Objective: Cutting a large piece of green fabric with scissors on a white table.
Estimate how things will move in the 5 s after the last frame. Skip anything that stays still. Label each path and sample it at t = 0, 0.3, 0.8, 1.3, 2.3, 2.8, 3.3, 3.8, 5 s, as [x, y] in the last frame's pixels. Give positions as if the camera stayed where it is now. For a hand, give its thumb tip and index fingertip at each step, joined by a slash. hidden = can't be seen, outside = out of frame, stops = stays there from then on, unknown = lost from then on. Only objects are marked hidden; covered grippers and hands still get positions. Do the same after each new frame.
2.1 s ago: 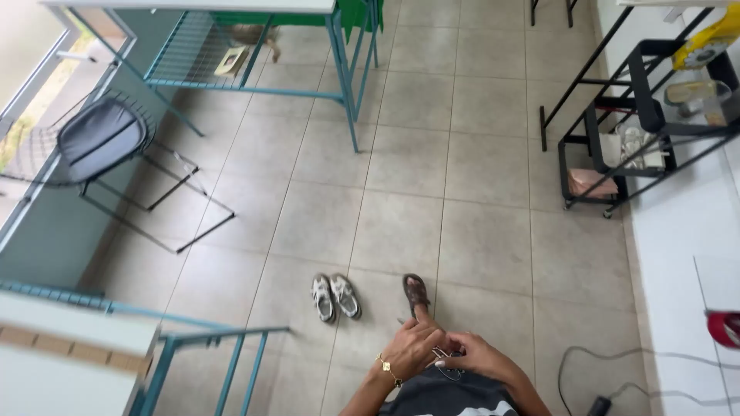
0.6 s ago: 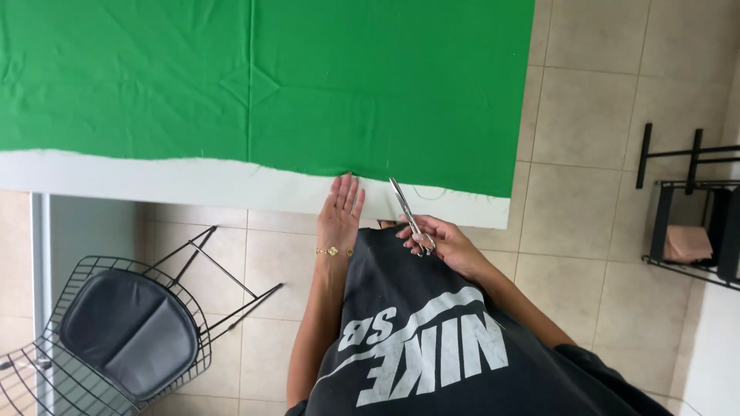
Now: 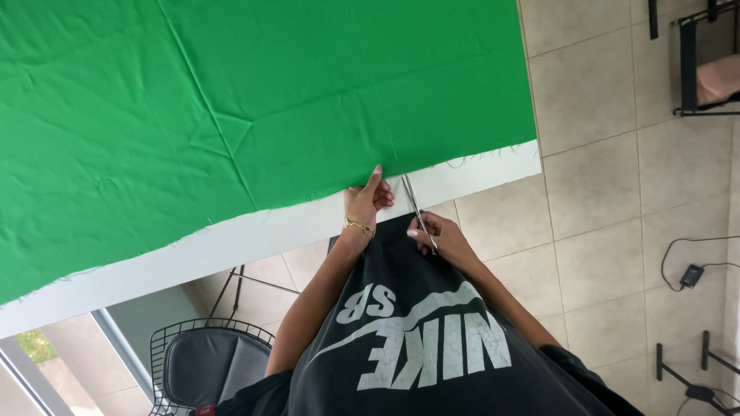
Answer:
silver metal scissors: [417, 213] [413, 206] [411, 201] [407, 194] [403, 178] [401, 168] [398, 160] [395, 149] [389, 128]
left hand: [381, 167]/[388, 189] [391, 171]/[393, 195] [391, 171]/[393, 194] [390, 171]/[388, 197] [390, 179]/[387, 195] stops
right hand: [408, 232]/[410, 229] [400, 220]/[406, 220] [396, 214]/[406, 221] [391, 206]/[402, 214] [387, 192]/[401, 203] [384, 183]/[398, 196] [380, 175]/[397, 187] [376, 165]/[395, 178] [370, 145]/[389, 158]

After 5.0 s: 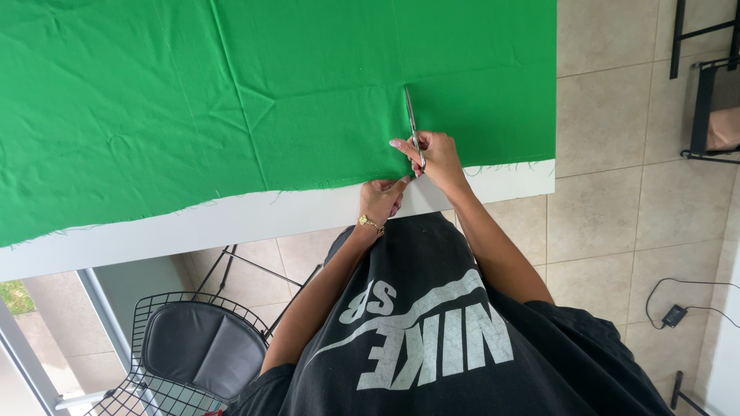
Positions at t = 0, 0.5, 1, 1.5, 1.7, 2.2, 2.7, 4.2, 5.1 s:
silver metal scissors: [414, 127] [413, 116] [410, 104] [408, 94] [408, 94] [406, 78] [405, 64] [400, 49] [399, 27]
left hand: [406, 181]/[401, 197] [407, 180]/[401, 197] [407, 180]/[401, 197] [407, 181]/[400, 199] [407, 181]/[400, 199] [406, 182]/[400, 199] [406, 182]/[401, 200] [413, 190]/[423, 165] [402, 149]/[415, 124]
right hand: [393, 142]/[410, 157] [391, 131]/[407, 147] [389, 116]/[406, 134] [387, 102]/[402, 123] [387, 105]/[404, 123] [384, 86]/[401, 108] [379, 67]/[398, 95] [375, 54]/[392, 80] [377, 33]/[394, 60]

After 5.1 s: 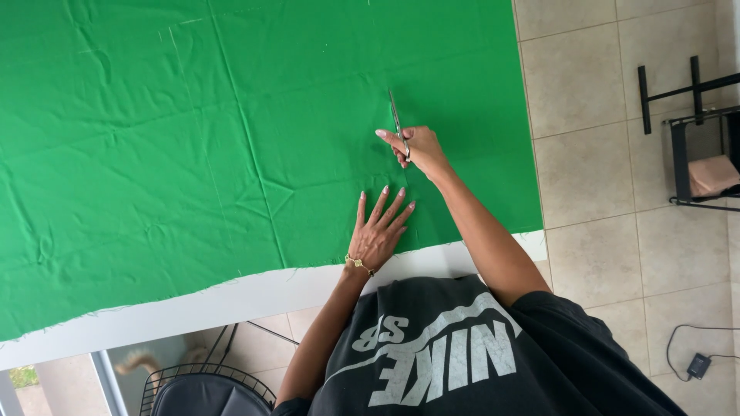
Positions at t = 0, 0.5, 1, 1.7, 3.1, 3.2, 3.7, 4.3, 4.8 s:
silver metal scissors: [399, 128] [398, 122] [396, 113] [393, 96] [388, 68] [389, 70] [388, 61] [385, 49] [383, 36]
right hand: [381, 133]/[396, 152] [380, 127]/[396, 145] [378, 119]/[395, 138] [372, 99]/[391, 120] [367, 74]/[387, 95] [367, 75]/[387, 96] [367, 65]/[386, 85] [365, 51]/[384, 73] [361, 43]/[380, 61]

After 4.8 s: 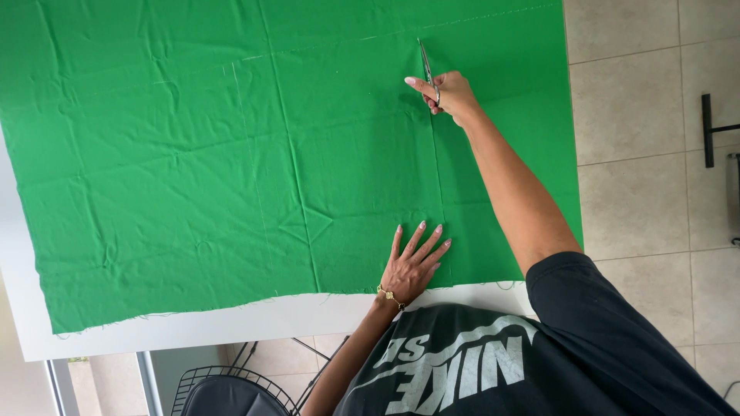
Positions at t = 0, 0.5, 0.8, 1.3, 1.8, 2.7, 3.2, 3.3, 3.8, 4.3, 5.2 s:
silver metal scissors: [429, 75] [428, 68] [425, 60] [425, 60] [445, 121] [494, 269] [496, 258] [501, 261] [493, 256] [501, 260] [484, 268]
left hand: [436, 264]/[451, 241] [436, 264]/[451, 241] [436, 264]/[450, 242] [437, 264]/[450, 242] [414, 347]/[443, 257] [335, 215]/[348, 176] [465, 353]/[478, 285] [492, 361]/[499, 290] [423, 313]/[402, 304] [432, 278]/[427, 270] [445, 283]/[448, 279]
right hand: [407, 81]/[424, 98] [404, 72]/[423, 88] [403, 63]/[418, 79] [401, 65]/[418, 82] [433, 123]/[439, 151] [484, 269]/[481, 284] [481, 275]/[486, 275] [493, 284]/[493, 275] [509, 274]/[493, 259] [517, 277]/[511, 268] [498, 286]/[492, 275]

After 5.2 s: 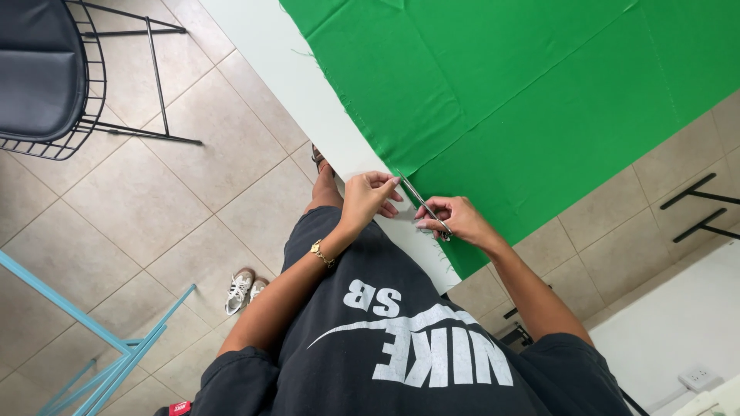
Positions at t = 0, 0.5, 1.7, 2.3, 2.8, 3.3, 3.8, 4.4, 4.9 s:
silver metal scissors: [425, 207] [424, 207] [416, 196] [410, 186] [406, 181] [401, 175] [397, 167] [390, 159] [385, 153]
left hand: [397, 179]/[396, 183] [397, 182]/[397, 186] [394, 187]/[397, 189] [394, 188]/[395, 190] [392, 188]/[394, 191] [394, 189]/[395, 192] stops
right hand: [419, 226]/[420, 218] [414, 227]/[418, 221] [405, 218]/[412, 214] [400, 208]/[407, 206] [395, 203]/[402, 201] [388, 194]/[399, 194] [386, 189]/[396, 189] [376, 181]/[386, 180] [372, 171]/[383, 172]

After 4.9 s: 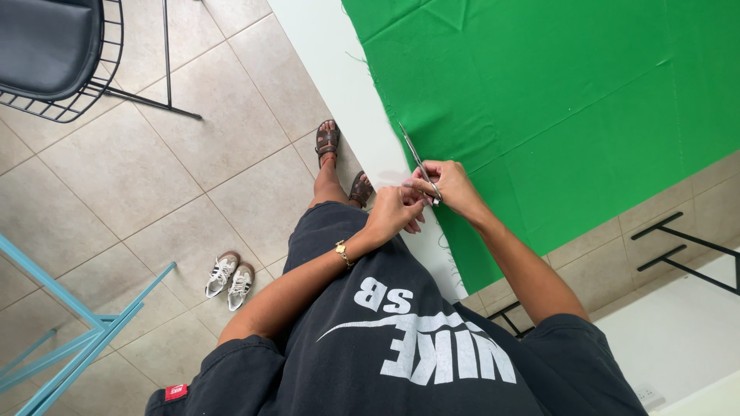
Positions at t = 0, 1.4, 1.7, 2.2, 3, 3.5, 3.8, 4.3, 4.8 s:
silver metal scissors: [421, 165] [415, 147] [409, 137] [406, 130] [401, 118] [396, 109] [395, 103] [390, 91] [402, 120]
thin green fabric strip: hidden [415, 177] [413, 173] [410, 167] [408, 161] [406, 155] stops
left hand: [423, 203]/[423, 209] [425, 205]/[425, 207] [423, 206]/[424, 208] [423, 206]/[424, 210] [423, 206]/[423, 210] [423, 207]/[424, 210] [423, 207]/[423, 211] [423, 209]/[423, 212] [419, 188]/[418, 201]
right hand: [406, 182]/[415, 183] [398, 165]/[409, 164] [393, 155]/[404, 157] [387, 147]/[398, 149] [381, 136]/[395, 138] [376, 125]/[390, 128] [376, 118]/[389, 123] [373, 107]/[385, 112] [389, 142]/[395, 142]

